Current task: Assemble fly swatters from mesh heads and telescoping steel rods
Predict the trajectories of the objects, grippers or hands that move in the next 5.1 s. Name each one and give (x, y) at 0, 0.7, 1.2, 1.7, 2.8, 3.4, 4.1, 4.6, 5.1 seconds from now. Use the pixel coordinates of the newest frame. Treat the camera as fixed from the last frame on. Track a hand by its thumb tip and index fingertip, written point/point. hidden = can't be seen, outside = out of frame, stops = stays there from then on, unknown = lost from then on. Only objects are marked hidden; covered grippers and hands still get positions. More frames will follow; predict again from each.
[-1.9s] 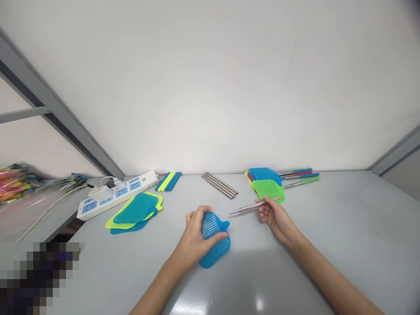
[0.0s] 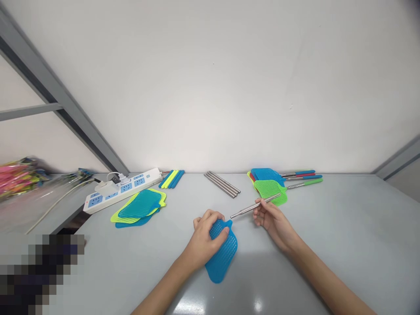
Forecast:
blue mesh swatter head: (221, 251) (221, 253) (220, 252) (221, 254) (220, 252) (219, 251) (217, 251) (215, 249) (219, 228)
telescoping steel rod: (255, 206) (255, 205) (256, 206) (258, 205) (258, 208) (257, 208) (257, 208) (257, 211) (265, 204)
left hand: (226, 227)/(226, 224) (227, 228)/(229, 225) (226, 229)/(228, 225) (227, 230)/(226, 228) (224, 226)/(228, 221) (226, 228)/(229, 222) (225, 227)/(230, 225) (224, 226)/(228, 224) (215, 214)/(212, 205)
right hand: (264, 201)/(257, 203) (264, 200)/(258, 203) (264, 199)/(258, 203) (266, 199)/(262, 202) (264, 200)/(259, 204) (263, 201)/(259, 205) (262, 202)/(257, 205) (259, 204)/(262, 212) (270, 197)/(266, 203)

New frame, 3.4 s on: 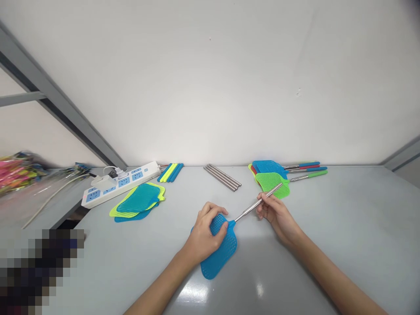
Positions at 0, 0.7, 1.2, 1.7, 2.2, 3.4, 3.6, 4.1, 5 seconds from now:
blue mesh swatter head: (219, 247) (216, 246) (214, 245) (218, 223) (217, 219) (226, 243) (226, 243) (226, 244) (227, 240)
telescoping steel rod: (259, 202) (258, 202) (258, 205) (266, 198) (269, 197) (278, 211) stops
left hand: (226, 222)/(229, 216) (225, 222)/(230, 219) (224, 221)/(228, 219) (215, 208)/(211, 199) (215, 206)/(219, 204) (227, 223)/(233, 224) (227, 223)/(233, 223) (227, 224)/(233, 223) (223, 220)/(236, 221)
right hand: (265, 195)/(260, 199) (263, 196)/(258, 199) (260, 198)/(264, 206) (272, 190)/(268, 197) (276, 189)/(272, 196) (267, 200)/(277, 221) stops

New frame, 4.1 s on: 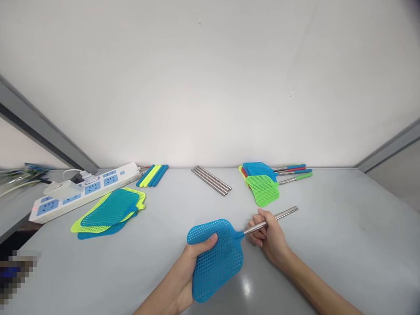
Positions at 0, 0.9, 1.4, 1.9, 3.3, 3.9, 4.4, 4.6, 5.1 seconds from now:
blue mesh swatter head: (216, 258) (217, 254) (209, 245) (213, 248) (213, 258) (209, 250) (210, 240) (211, 233) (214, 237)
telescoping steel rod: (270, 220) (272, 220) (269, 219) (266, 221) (267, 230) (266, 224) (263, 221) (263, 219) (264, 215)
left hand: (217, 236)/(223, 233) (213, 231)/(227, 231) (204, 222)/(216, 224) (209, 225)/(218, 225) (212, 231)/(216, 233) (209, 224)/(212, 226) (190, 208)/(193, 204) (180, 205)/(180, 194) (172, 193)/(161, 183)
right hand: (259, 209)/(268, 231) (260, 208)/(269, 231) (259, 208)/(266, 229) (272, 202)/(281, 211) (273, 210)/(282, 227) (270, 206)/(279, 217) (270, 204)/(278, 213) (270, 203)/(279, 212) (270, 201)/(276, 206)

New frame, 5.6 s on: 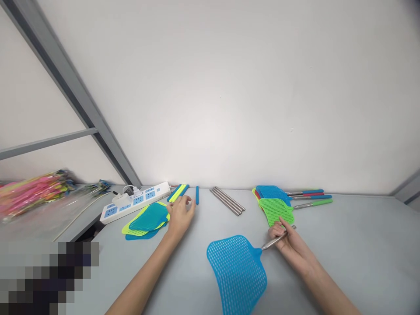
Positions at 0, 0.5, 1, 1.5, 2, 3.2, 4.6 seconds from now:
blue mesh swatter head: (238, 273) (326, 302) (343, 303) (370, 310) (370, 238) (355, 247) (317, 232)
telescoping steel rod: (278, 238) (289, 248) (289, 248) (290, 247) (291, 229) (276, 236) (264, 245)
blue handle grip: (198, 195) (206, 193) (207, 195) (206, 200) (203, 204) (231, 237) (240, 251)
left hand: (194, 201)/(193, 199) (214, 203)/(212, 191) (213, 202)/(210, 193) (216, 206)/(211, 197) (203, 208)/(206, 209) (231, 242)/(241, 236) (239, 255)/(248, 256)
right hand: (279, 220)/(284, 224) (279, 225)/(277, 221) (275, 227)/(274, 218) (272, 226)/(270, 220) (274, 228)/(264, 228) (258, 232)/(255, 233) (262, 227)/(255, 243)

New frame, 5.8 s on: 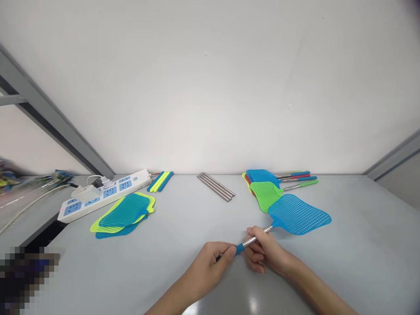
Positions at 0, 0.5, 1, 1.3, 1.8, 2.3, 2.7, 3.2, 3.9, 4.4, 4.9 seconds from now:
blue mesh swatter head: (298, 214) (297, 211) (289, 204) (290, 204) (263, 179) (259, 178) (261, 178) (259, 179) (264, 182) (262, 187) (262, 188)
telescoping steel rod: (253, 239) (254, 239) (255, 234) (255, 236) (238, 228) (237, 224) (239, 225) (239, 225) (241, 228) (240, 230) (239, 232)
blue handle grip: (234, 252) (237, 254) (237, 252) (237, 256) (229, 249) (230, 245) (232, 245) (232, 246) (233, 244) (231, 245) (231, 246)
left hand: (238, 247)/(233, 273) (239, 248)/(241, 269) (239, 251)/(237, 270) (238, 254)/(231, 272) (227, 248)/(227, 266) (228, 245)/(227, 264) (231, 244)/(230, 264) (232, 243)/(241, 254) (234, 242)/(232, 261) (235, 245)/(229, 263) (235, 243)/(231, 265)
right hand: (249, 230)/(261, 249) (246, 229)/(259, 249) (260, 208)/(268, 223) (260, 207)/(268, 225) (235, 195)/(246, 212) (234, 194)/(245, 209) (236, 195)/(247, 208) (237, 195)/(248, 208) (241, 193)/(248, 210) (241, 196)/(248, 213) (240, 197)/(247, 215)

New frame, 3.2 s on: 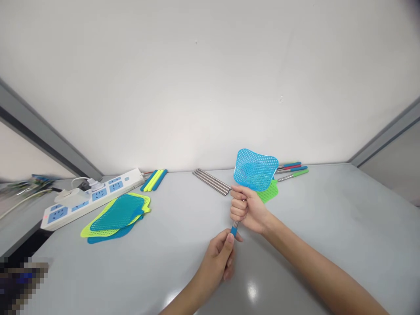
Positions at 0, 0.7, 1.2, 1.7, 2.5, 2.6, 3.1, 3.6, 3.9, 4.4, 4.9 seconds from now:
blue mesh swatter head: (255, 170) (260, 173) (258, 178) (258, 179) (249, 173) (245, 173) (232, 180) (234, 180) (233, 180) (214, 172) (214, 173)
telescoping steel rod: (238, 215) (240, 218) (239, 220) (238, 222) (237, 230) (238, 231) (240, 245) (237, 244) (236, 242) (225, 226) (225, 226)
blue handle grip: (232, 236) (233, 234) (231, 236) (231, 237) (230, 268) (235, 273) (244, 290) (239, 290) (238, 287) (234, 274) (234, 270)
left hand: (232, 233)/(241, 242) (234, 232)/(232, 250) (235, 235)/(230, 253) (235, 233)/(232, 254) (235, 235)/(246, 248) (237, 238)/(247, 252) (247, 262)/(250, 266) (248, 259)/(247, 262) (244, 252)/(243, 256) (235, 235)/(232, 240) (224, 223)/(233, 229)
right hand: (234, 187)/(245, 199) (239, 185)/(246, 201) (238, 188)/(246, 204) (237, 189)/(244, 206) (230, 191)/(240, 207) (229, 193)/(238, 208) (223, 204)/(232, 220) (222, 202)/(229, 217) (221, 202)/(228, 217) (227, 196)/(217, 202) (225, 197)/(215, 205)

